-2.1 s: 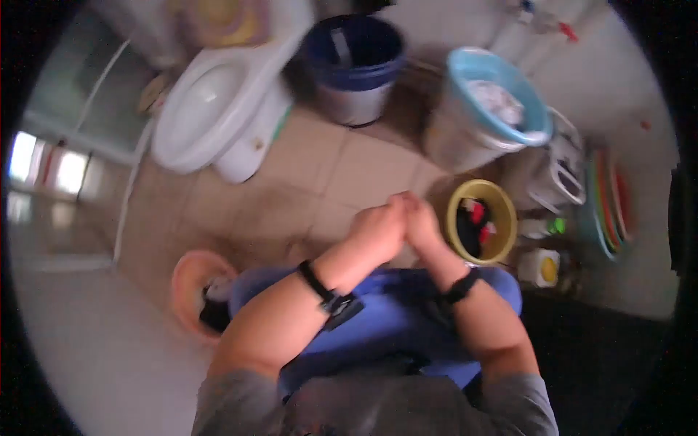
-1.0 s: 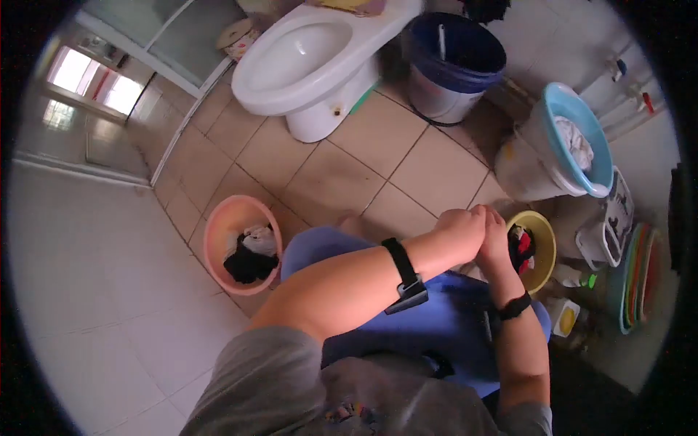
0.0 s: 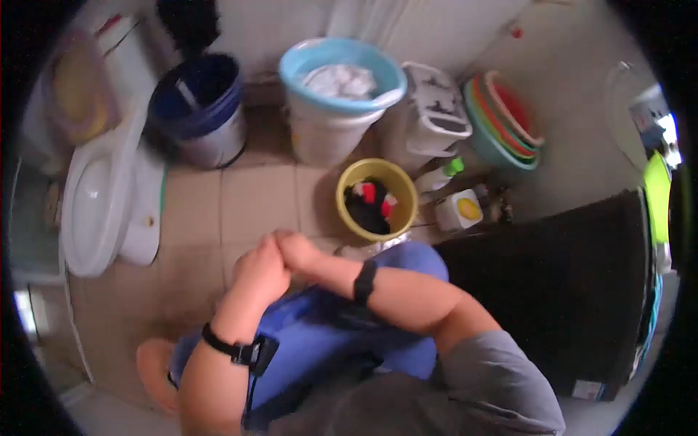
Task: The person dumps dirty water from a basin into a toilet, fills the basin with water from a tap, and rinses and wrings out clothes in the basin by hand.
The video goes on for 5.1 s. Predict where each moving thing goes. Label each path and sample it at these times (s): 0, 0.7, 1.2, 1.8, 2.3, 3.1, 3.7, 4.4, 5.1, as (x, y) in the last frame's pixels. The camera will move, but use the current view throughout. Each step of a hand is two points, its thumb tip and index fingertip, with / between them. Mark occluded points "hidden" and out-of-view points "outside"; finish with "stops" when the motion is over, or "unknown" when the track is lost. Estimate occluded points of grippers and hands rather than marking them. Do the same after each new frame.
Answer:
light blue plastic basin: (341, 76) (341, 76) (341, 76) (341, 76) (341, 76) (341, 76) (341, 82) (279, 160) (261, 228)
white garment with small print: (339, 82) (339, 82) (339, 82) (339, 82) (339, 82) (339, 82) (334, 82) (273, 160) (254, 221)
left hand: (284, 259)/(272, 241) (307, 266)/(292, 240) (321, 271)/(305, 249) (304, 264)/(296, 254) (291, 264)/(288, 253) (277, 107)/(270, 107) (298, 85)/(293, 83) (220, 196)/(215, 193) (224, 258)/(218, 251)
right hand: (272, 237)/(271, 246) (295, 229)/(289, 233) (304, 237)/(303, 239) (427, 109)/(423, 101) outside outside (395, 87)/(396, 86) (362, 143)/(357, 133) (302, 226)/(307, 210)

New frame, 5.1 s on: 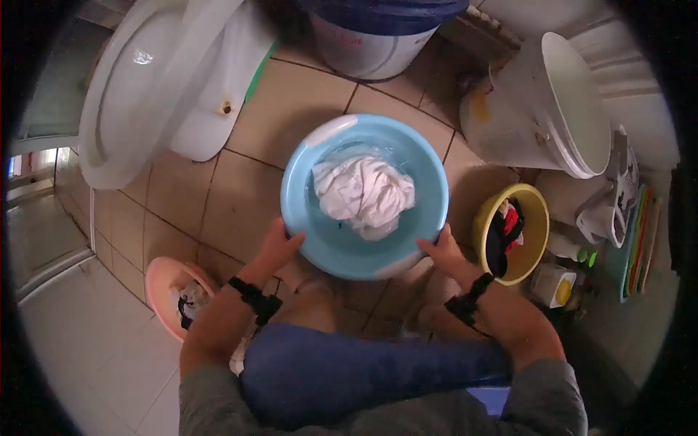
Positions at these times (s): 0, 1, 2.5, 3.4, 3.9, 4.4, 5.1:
white garment with small print: (364, 195) (366, 177) (403, 422) (348, 172) (354, 190) (330, 207) (333, 195)
left hand: (301, 229)/(296, 212) (361, 197)/(357, 173) (88, 362)/(93, 284) (358, 207)/(342, 172) (340, 201)/(332, 172) (313, 165)/(340, 176) (315, 182)/(317, 176)
right hand: (423, 238)/(436, 216) (362, 196)/(369, 172) unknown

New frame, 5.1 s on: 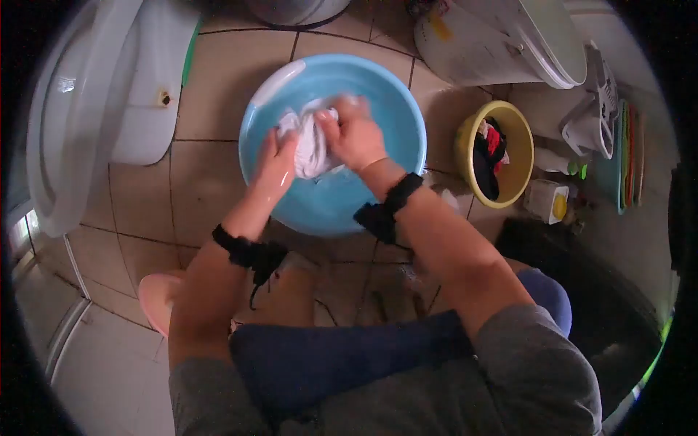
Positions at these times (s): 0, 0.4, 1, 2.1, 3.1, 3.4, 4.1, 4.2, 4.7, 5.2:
white garment with small print: (311, 142) (313, 147) (325, 148) (320, 153) (320, 150) (314, 150) (315, 141) (323, 149) (325, 139) (316, 150)
left hand: (288, 131)/(288, 126) (322, 167)/(319, 132) (299, 158)/(294, 133) (302, 139)/(315, 136) (307, 161)/(290, 121) (306, 126)/(281, 130) (295, 133)/(309, 132) (302, 142)/(304, 139) (320, 148)/(311, 128) (315, 145)/(279, 122)
right hand: (318, 123)/(327, 108) (324, 151)/(329, 121) (342, 134)/(352, 108) (318, 124)/(325, 113) (340, 131)/(349, 105) (318, 147)/(330, 134) (306, 131)/(310, 119) (330, 117)/(341, 108) (335, 151)/(335, 129) (329, 126)/(352, 105)

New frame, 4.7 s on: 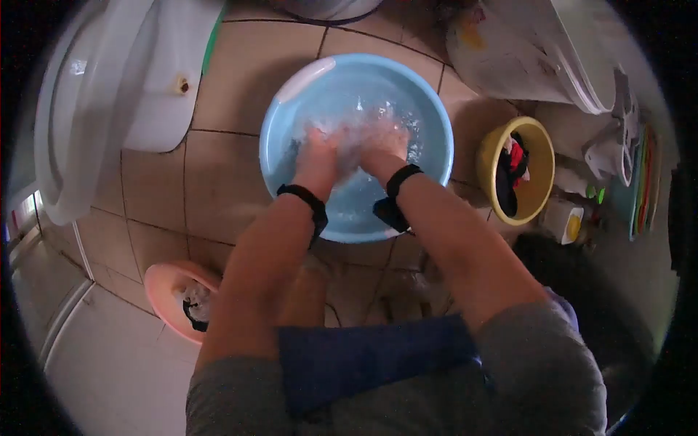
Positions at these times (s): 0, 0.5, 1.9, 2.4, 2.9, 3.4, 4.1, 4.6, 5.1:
white garment with small print: (350, 140) (341, 151) (348, 146) (355, 150) (353, 249) hidden (406, 284) (486, 357) (437, 308)
left hand: (345, 149)/(337, 127) (343, 147)/(305, 118) (330, 132)/(322, 134) (335, 149)/(334, 132) (275, 250)/(260, 189) (513, 390)/(331, 174) outside outside (347, 196)/(368, 134)
right hand: (360, 153)/(361, 130) (357, 128)/(381, 108) (361, 149)/(354, 126) (368, 143)/(359, 122) (439, 206)/(405, 172) unknown

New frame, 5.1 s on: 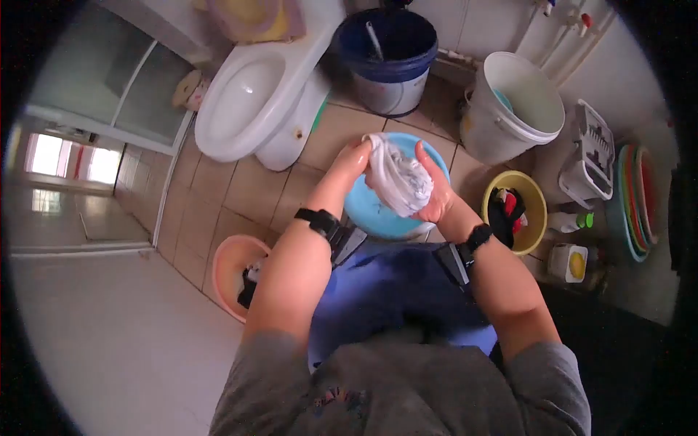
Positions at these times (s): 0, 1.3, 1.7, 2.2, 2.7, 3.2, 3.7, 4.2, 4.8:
white garment with small print: (398, 177) (399, 176) (399, 170) (386, 174) (374, 191) (381, 170) (399, 176) (292, 223) (225, 255)
left hand: (373, 140)/(382, 135) (405, 145)/(396, 133) (407, 151)/(389, 134) (365, 126)/(359, 116) (375, 129)/(396, 130) (407, 143)/(418, 147) (421, 147)/(421, 148) (424, 171)/(425, 164) (213, 250)/(224, 241)
right hand: (417, 140)/(378, 156) (381, 179)/(390, 171) (389, 187)/(402, 164) (408, 144)/(391, 141) (387, 181)/(372, 154) (382, 208)/(366, 202) (388, 218)/(380, 210) (388, 222)/(372, 215) (444, 174)/(422, 149)

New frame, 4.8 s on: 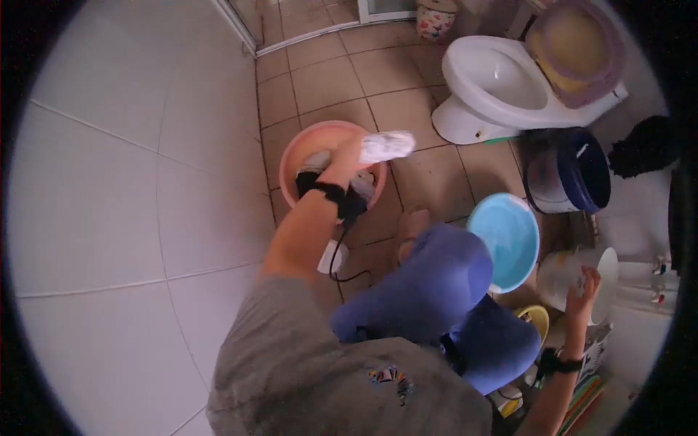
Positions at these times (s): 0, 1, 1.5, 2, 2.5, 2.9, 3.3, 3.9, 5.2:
white garment with small print: (383, 146) (359, 135) hidden hidden hidden hidden hidden hidden hidden
cream garment: hidden (328, 126) (594, 300) (594, 309) (545, 251) (511, 236) (490, 241) (490, 248) (502, 247)
left hand: (366, 127)/(380, 132) (328, 119)/(325, 116) (597, 316)/(600, 285) (571, 284)/(580, 260) (544, 226)/(542, 222) (508, 224)/(519, 209) (487, 248)/(493, 241) (493, 236)/(487, 228) (489, 239)/(488, 231)
right hand: (576, 286)/(586, 265) (583, 335)/(584, 330) (609, 316)/(599, 301) (630, 316)/(623, 301) (571, 262)/(567, 255) (523, 253)/(537, 243) (491, 249)/(495, 243) (498, 258)/(505, 255) (526, 264)/(530, 256)

